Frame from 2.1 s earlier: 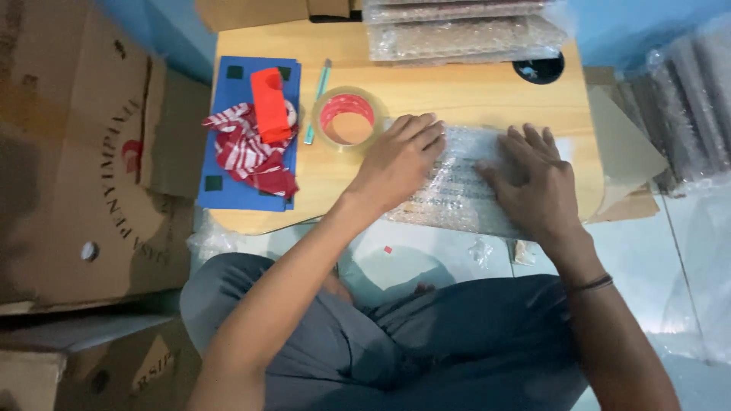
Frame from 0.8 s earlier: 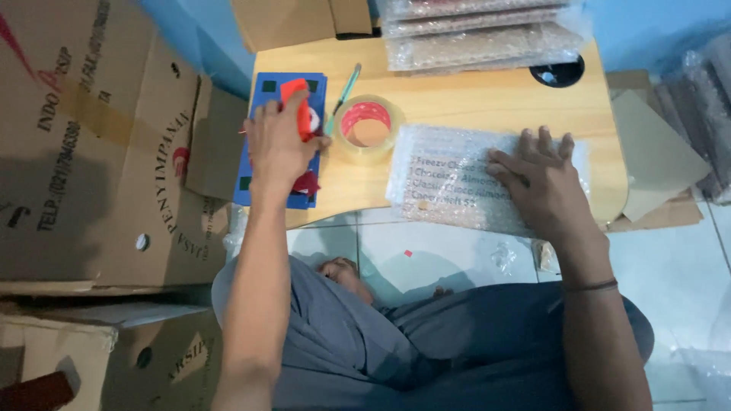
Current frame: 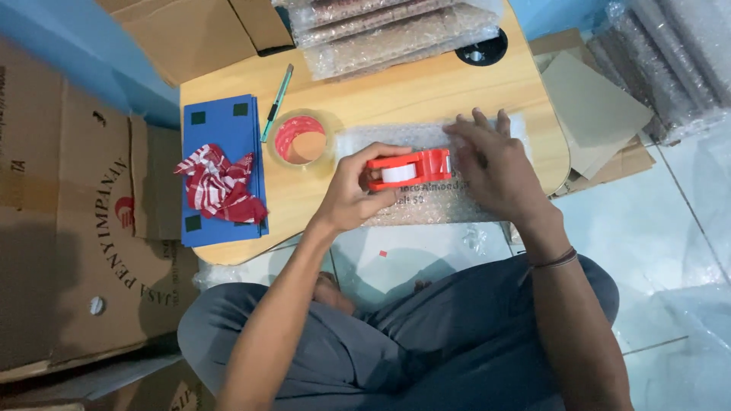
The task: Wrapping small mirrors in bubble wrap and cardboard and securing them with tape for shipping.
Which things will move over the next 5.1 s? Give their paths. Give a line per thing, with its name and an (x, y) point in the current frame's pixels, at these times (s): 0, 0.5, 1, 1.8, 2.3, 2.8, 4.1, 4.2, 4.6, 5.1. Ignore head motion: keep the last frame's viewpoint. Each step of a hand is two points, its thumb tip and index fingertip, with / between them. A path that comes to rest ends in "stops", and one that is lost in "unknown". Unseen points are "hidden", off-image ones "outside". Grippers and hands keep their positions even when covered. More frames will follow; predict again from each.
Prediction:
red tape dispenser: (409, 169) (407, 175) (407, 179) (403, 182) (400, 184) (381, 176) (212, 156) stops
left hand: (400, 197)/(407, 151) (393, 196)/(412, 157) (396, 201)/(418, 163) (382, 203)/(402, 168) (379, 202)/(400, 173) (365, 198)/(382, 173) (405, 145)/(412, 107) (412, 134)/(423, 84) (405, 137)/(414, 108) (412, 159)/(422, 148)
right hand: (463, 150)/(447, 133) (429, 184)/(427, 168) (435, 192)/(435, 184) (445, 184)/(452, 188) (440, 185)/(451, 193) (450, 173)/(462, 180) (473, 170)/(482, 159) stops

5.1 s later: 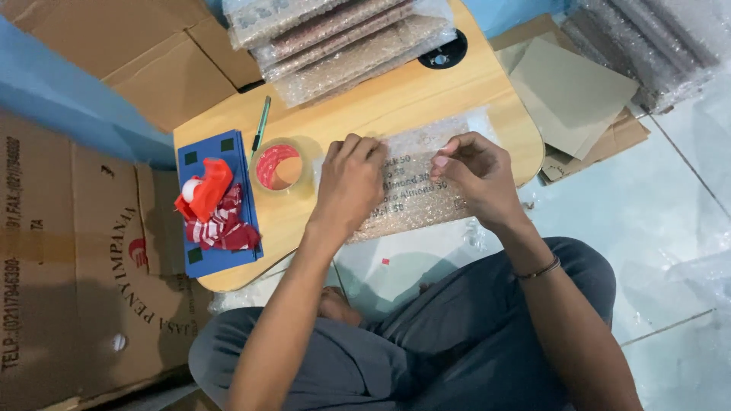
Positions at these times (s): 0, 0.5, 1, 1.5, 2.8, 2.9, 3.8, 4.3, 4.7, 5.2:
left hand: (377, 164)/(387, 151) (403, 178)/(384, 154) (395, 179)/(382, 152) (387, 175)/(373, 152) (385, 176)/(375, 154) (385, 175)/(374, 152) (386, 179)/(376, 156) (386, 182)/(377, 154) (388, 181)/(371, 144) (337, 202)/(322, 173)
right hand: (435, 162)/(441, 154) (431, 157)/(431, 153) (393, 137)/(394, 150) (393, 143)/(400, 154) (397, 160)/(417, 162) (397, 159)/(416, 163) (397, 160)/(420, 145) (404, 167)/(426, 142) (422, 157)/(428, 129) (468, 182)/(497, 157)

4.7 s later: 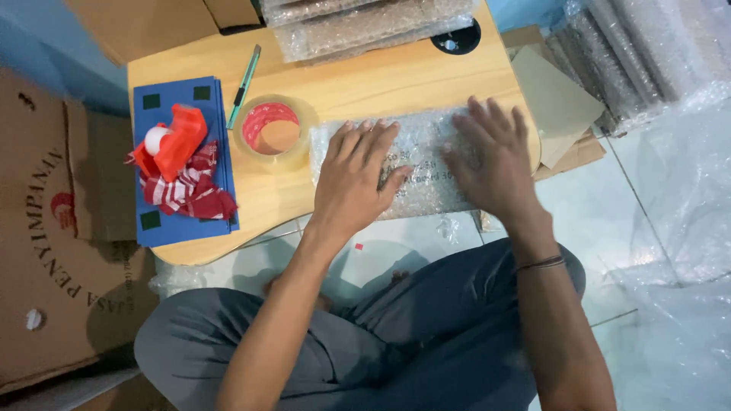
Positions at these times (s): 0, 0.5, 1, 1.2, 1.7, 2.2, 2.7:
bubble-wrapped cardboard package with printed text: (413, 164) (413, 164) (413, 173) (414, 192) (398, 45) outside outside
left hand: (410, 167)/(398, 125) (361, 182)/(345, 148) (397, 246)/(346, 184) (367, 252)/(350, 224) (297, 149)/(269, 132) outside outside
right hand: (444, 149)/(454, 121) (489, 181)/(524, 160) (492, 191)/(521, 193) (471, 230)/(482, 211) (529, 191)/(538, 127) (446, 197)/(447, 189) (433, 197)/(436, 185)

